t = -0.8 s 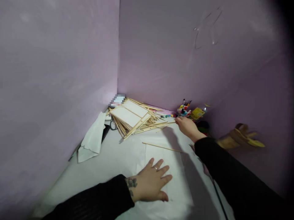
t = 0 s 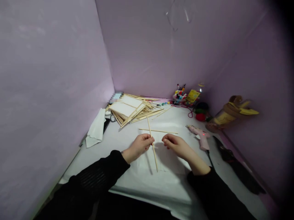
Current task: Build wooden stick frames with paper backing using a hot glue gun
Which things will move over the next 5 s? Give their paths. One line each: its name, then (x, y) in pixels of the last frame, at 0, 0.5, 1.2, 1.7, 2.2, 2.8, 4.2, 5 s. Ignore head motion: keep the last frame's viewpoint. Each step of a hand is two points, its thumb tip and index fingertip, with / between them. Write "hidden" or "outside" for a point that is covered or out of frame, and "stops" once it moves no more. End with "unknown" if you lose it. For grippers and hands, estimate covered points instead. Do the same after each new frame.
long wooden stick: (153, 144) (141, 147) (143, 158) (143, 158) (142, 156) stops
left hand: (155, 138)/(151, 142) (148, 139)/(145, 127) (145, 148)/(146, 137) (145, 148)/(146, 137) (145, 147)/(146, 137) (144, 147)/(147, 138) (144, 147)/(144, 136) (143, 146)/(144, 136)

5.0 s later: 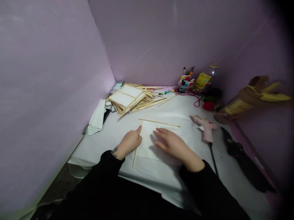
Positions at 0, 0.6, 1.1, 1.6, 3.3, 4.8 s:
long wooden stick: (138, 144) (139, 144) (140, 144) (140, 144) (130, 134) (130, 134)
pink hot glue gun: (205, 126) (205, 126) (205, 126) (205, 126) (203, 123) (152, 124)
thin wooden stick: (159, 123) (159, 120) (158, 120) (157, 120) (154, 118) (150, 119)
left hand: (139, 136)/(141, 125) (139, 135)/(141, 125) (139, 136)/(141, 126) (139, 135)/(142, 125) (136, 115)/(139, 115) (138, 118)/(140, 119)
right hand: (158, 145)/(153, 135) (167, 129)/(168, 123) (176, 128)/(173, 120) (164, 131)/(164, 123) (194, 133)/(196, 136) (145, 126)/(150, 132)

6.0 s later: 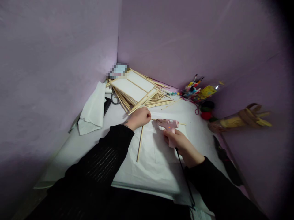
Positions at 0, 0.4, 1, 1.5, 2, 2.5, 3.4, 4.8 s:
pink hot glue gun: (169, 127) (169, 128) (170, 132) (171, 136) (172, 140) (172, 144) (174, 156) (178, 172)
right hand: (162, 130)/(166, 136) (163, 131)/(167, 139) (163, 135)/(168, 143) (164, 138)/(168, 146) (166, 143)/(169, 150) (166, 148)/(171, 155) (169, 161)/(173, 168) (172, 178)/(179, 188)

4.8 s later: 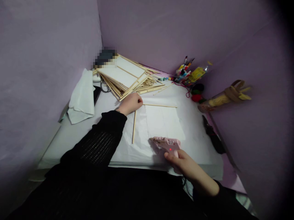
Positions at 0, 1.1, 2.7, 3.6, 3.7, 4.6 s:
long wooden stick: (135, 121) (135, 121) (128, 121) (154, 111) (154, 111) (156, 119)
pink hot glue gun: (168, 147) (166, 152) hidden (200, 117) stops
thin wooden stick: (160, 106) (160, 107) (165, 98) (165, 98) (165, 98) (162, 99)
left hand: (141, 103)/(142, 104) (141, 102)/(141, 103) (134, 108)/(133, 102) (155, 102)/(151, 101) (155, 100)/(149, 100) (144, 100)/(146, 99)
right hand: (164, 153)/(170, 160) (163, 161)/(157, 148) unknown

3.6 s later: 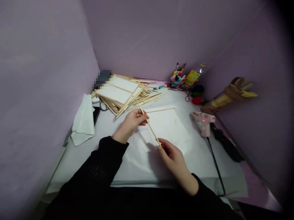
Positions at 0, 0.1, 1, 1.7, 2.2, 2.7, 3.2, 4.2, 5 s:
long wooden stick: (149, 125) (150, 124) (155, 131) (154, 133) (153, 133) (153, 134) stops
left hand: (149, 116)/(146, 115) (148, 114)/(144, 115) (140, 114)/(142, 113) stops
right hand: (159, 147)/(156, 141) (163, 146)/(161, 140) (162, 153)/(167, 160) (160, 154)/(165, 160) (160, 153)/(165, 160) (158, 154)/(163, 161) (157, 155)/(161, 160) (158, 146)/(150, 133) (158, 146)/(150, 135)

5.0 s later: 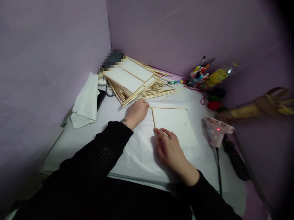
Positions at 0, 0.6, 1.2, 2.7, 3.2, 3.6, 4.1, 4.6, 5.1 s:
left hand: (148, 106)/(149, 108) (153, 111)/(157, 112) (155, 114)/(158, 112) (151, 111)/(155, 113) stops
right hand: (162, 145)/(156, 132) (161, 146)/(155, 135) (164, 153)/(159, 138) (160, 156)/(158, 139) (159, 156)/(157, 136) (158, 156)/(157, 140) (157, 157)/(159, 143) (156, 158)/(157, 141) (155, 159)/(156, 141)

